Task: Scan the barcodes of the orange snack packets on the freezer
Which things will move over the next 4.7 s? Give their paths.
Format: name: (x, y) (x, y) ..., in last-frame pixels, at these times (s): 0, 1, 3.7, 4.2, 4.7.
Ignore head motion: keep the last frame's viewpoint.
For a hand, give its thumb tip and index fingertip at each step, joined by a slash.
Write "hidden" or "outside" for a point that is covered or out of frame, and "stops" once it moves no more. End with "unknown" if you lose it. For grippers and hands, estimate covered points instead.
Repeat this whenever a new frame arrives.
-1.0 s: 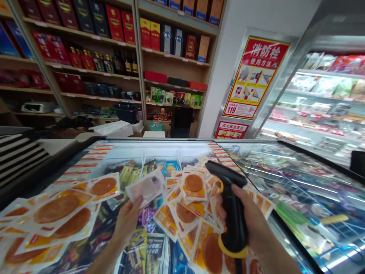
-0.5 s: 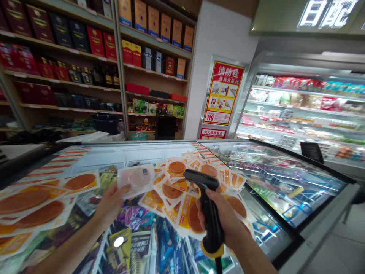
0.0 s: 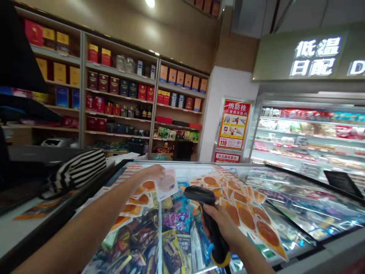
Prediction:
black and yellow barcode scanner: (210, 221) (248, 202) (213, 191) (226, 194) (209, 198)
orange snack packet: (166, 184) (141, 184) stops
orange snack packet: (211, 182) (211, 182) (145, 181) stops
orange snack packet: hidden hidden hidden (205, 172) (189, 168)
left hand: (167, 174)/(166, 174) (203, 173)/(200, 170) (147, 163)/(145, 166) (215, 187)/(212, 180) (190, 172)/(194, 174)
right hand: (206, 204)/(205, 218) (244, 191)/(241, 199) (210, 182)/(211, 191) (224, 185)/(223, 194) (210, 185)/(206, 192)

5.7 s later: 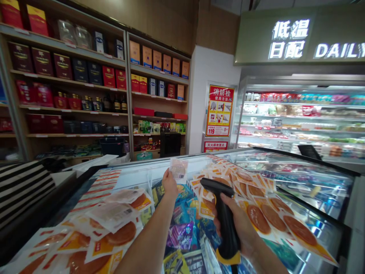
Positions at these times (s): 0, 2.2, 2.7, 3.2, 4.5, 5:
black and yellow barcode scanner: (224, 216) (260, 218) (252, 216) (255, 214) (273, 216) (267, 222)
orange snack packet: (179, 170) (81, 206) stops
orange snack packet: hidden (205, 172) (203, 175) (191, 170) (153, 192) (153, 192)
left hand: (170, 172)/(170, 167) (204, 172)/(205, 170) (200, 174)/(202, 171) (191, 170)/(188, 168) (229, 201)/(223, 192) (233, 206)/(227, 194)
right hand: (221, 195)/(216, 210) (259, 198)/(251, 208) (253, 197)/(243, 204) (254, 198)/(249, 206) (273, 201)/(261, 202) (265, 205)/(255, 208)

